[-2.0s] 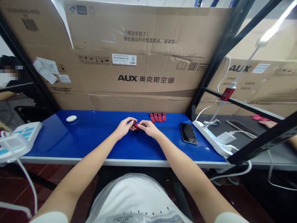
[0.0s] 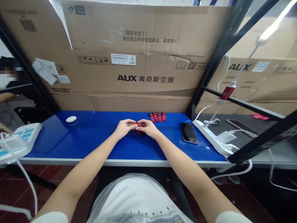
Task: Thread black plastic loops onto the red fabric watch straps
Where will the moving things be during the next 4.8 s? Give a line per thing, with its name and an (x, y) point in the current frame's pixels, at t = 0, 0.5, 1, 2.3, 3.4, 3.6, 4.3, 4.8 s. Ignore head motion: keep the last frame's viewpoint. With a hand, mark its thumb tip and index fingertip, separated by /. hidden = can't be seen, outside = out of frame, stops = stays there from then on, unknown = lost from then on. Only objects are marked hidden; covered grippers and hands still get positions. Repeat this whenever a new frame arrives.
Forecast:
red fabric watch strap: (139, 127) (139, 127) (134, 127) (133, 124) (135, 129) (136, 130) (136, 130) (143, 119)
left hand: (138, 126)/(136, 123) (137, 126)/(136, 125) (130, 128)/(130, 127) (131, 130)/(128, 123) (137, 133)/(137, 128) (139, 133)/(139, 129) (139, 132)/(139, 129) (141, 128)/(140, 129)
right hand: (136, 128)/(137, 124) (135, 131)/(136, 125) (140, 129)/(140, 123) (133, 132)/(137, 122) (138, 133)/(138, 129) (141, 132)/(141, 128) (139, 126)/(142, 128) (146, 117)/(147, 118)

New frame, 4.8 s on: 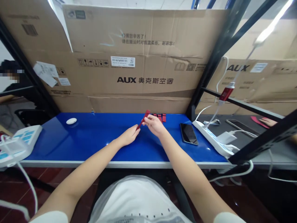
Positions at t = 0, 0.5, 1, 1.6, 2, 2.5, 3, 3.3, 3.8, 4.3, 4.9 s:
red fabric watch strap: (143, 120) (132, 133) (111, 126) (114, 121) (108, 125) stops
red fabric watch strap: (152, 118) (152, 118) (150, 115) (142, 122) (141, 122) (134, 126) (132, 125) (135, 124) (137, 114) (131, 124) (119, 125)
left hand: (141, 130)/(141, 131) (135, 124)/(135, 130) (120, 119)/(116, 124) (114, 120)/(111, 123) (110, 120)/(106, 120) (138, 132)/(137, 127) (137, 131)/(137, 127) (138, 131)/(137, 127) (137, 126)/(138, 127) (136, 124)/(138, 130) (124, 120)/(121, 126)
right hand: (146, 118)/(147, 119) (138, 122)/(141, 124) (148, 124)/(149, 122) (146, 127)/(140, 122) (148, 124)/(144, 121) (137, 130)/(137, 127) (136, 127)/(138, 128) (139, 126)/(142, 127) (141, 118)/(141, 120) (139, 119)/(144, 121) (138, 123)/(139, 125)

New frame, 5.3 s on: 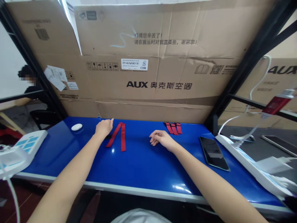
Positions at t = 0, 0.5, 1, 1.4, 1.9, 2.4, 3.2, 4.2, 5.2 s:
red fabric watch strap: (168, 128) (168, 128) (168, 128) (168, 128) (168, 128) (164, 129) (149, 138) (146, 139) (161, 135)
left hand: (113, 120)/(110, 126) (106, 129)/(111, 127) (102, 128)/(105, 126) (113, 128)/(112, 123) (112, 128)/(110, 123) (124, 131)/(122, 125) (149, 141)/(148, 133) (148, 141)/(150, 135) (147, 141)/(144, 147)
right hand: (151, 136)/(150, 137) (152, 137)/(152, 138) (153, 135)/(153, 138) (157, 133)/(157, 135) (160, 137)/(161, 134) (154, 140)/(155, 135) (155, 138)/(151, 135) (150, 137)/(150, 137) (164, 122)/(166, 123)

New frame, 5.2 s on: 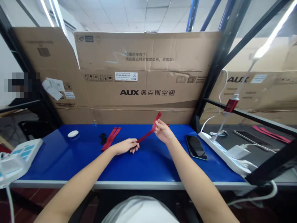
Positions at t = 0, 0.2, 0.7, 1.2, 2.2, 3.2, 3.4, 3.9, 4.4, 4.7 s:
red fabric watch strap: (149, 133) (142, 144) (115, 137) (112, 140) (112, 140) (112, 140) (112, 140) (112, 140) (112, 140) hidden
red fabric watch strap: (164, 130) (164, 130) (164, 130) (163, 128) (146, 136) (139, 141) (142, 134) (149, 131) (140, 144) (120, 138)
left hand: (140, 141)/(139, 147) (139, 135)/(141, 142) (118, 130)/(116, 133) (106, 131)/(105, 131) (126, 131)/(125, 129) (142, 145)/(141, 141) (144, 144)/(143, 139) (142, 144)/(140, 148) (142, 136)/(143, 142) (124, 129)/(124, 133)
right hand: (154, 123)/(155, 124) (143, 131)/(146, 133) (148, 132)/(149, 133) (154, 136)/(158, 132) (151, 138)/(150, 135) (142, 139)/(145, 141) (144, 134)/(146, 137) (159, 119)/(160, 123) (143, 129)/(145, 133) (144, 135)/(144, 134)

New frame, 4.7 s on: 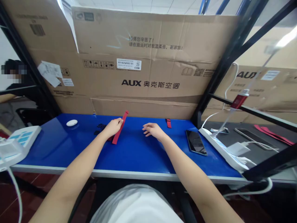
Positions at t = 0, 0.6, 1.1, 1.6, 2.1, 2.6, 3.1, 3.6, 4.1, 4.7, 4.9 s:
red fabric watch strap: (120, 129) (113, 130) stops
red fabric watch strap: (169, 123) (169, 123) (165, 124) (155, 126) (141, 132) (138, 133) (141, 133) (143, 128) (149, 121) (153, 126) (154, 128)
left hand: (124, 120)/(123, 125) (107, 116)/(106, 122) (107, 121)/(104, 124) (121, 121)/(120, 119) (143, 137)/(141, 133) (142, 138)/(142, 133) (141, 137)/(142, 132) (142, 136)/(143, 132) (140, 132)/(139, 136) (136, 133)/(134, 134) (137, 132)/(134, 134)
right hand: (143, 127)/(143, 127) (157, 127)/(157, 125) (153, 131)/(156, 127) (160, 129)/(156, 123) (141, 135)/(142, 131) (142, 135)/(142, 133) (143, 131)/(146, 133) (147, 125)/(147, 127) (151, 120)/(152, 121) (158, 123)/(158, 121) (164, 118)/(163, 120)

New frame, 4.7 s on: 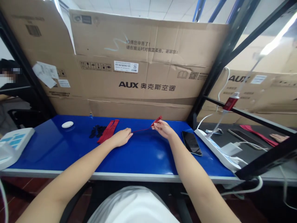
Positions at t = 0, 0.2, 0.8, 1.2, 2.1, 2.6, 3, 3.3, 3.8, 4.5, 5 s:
red fabric watch strap: (149, 127) (151, 130) (153, 133) (147, 133) (142, 134) (147, 133) (152, 135) (151, 134) (149, 133) (142, 133) (149, 129)
black plastic loop: hidden hidden (127, 129) (134, 132) (137, 132) hidden hidden hidden hidden hidden hidden
black plastic loop: hidden hidden hidden hidden hidden (123, 134) (129, 133) (130, 135) (135, 132) (138, 132) hidden
left hand: (133, 134)/(131, 136) (134, 134)/(131, 135) (131, 131)/(132, 129) (136, 131)/(136, 127) (137, 133)/(136, 130) (126, 129)/(126, 128) (134, 135)/(133, 132) (132, 137)/(132, 134) (137, 131)/(136, 132) (137, 133)/(136, 132) (126, 134)/(123, 132)
right hand: (155, 124)/(155, 122) (161, 120)/(160, 121) (141, 134)/(142, 132) (139, 133)/(139, 133) (139, 131)/(137, 129) (141, 131)/(142, 131) (141, 135)/(140, 133) (141, 136)/(140, 135) (139, 132)/(139, 134) (139, 128)/(137, 127) (144, 124)/(146, 126)

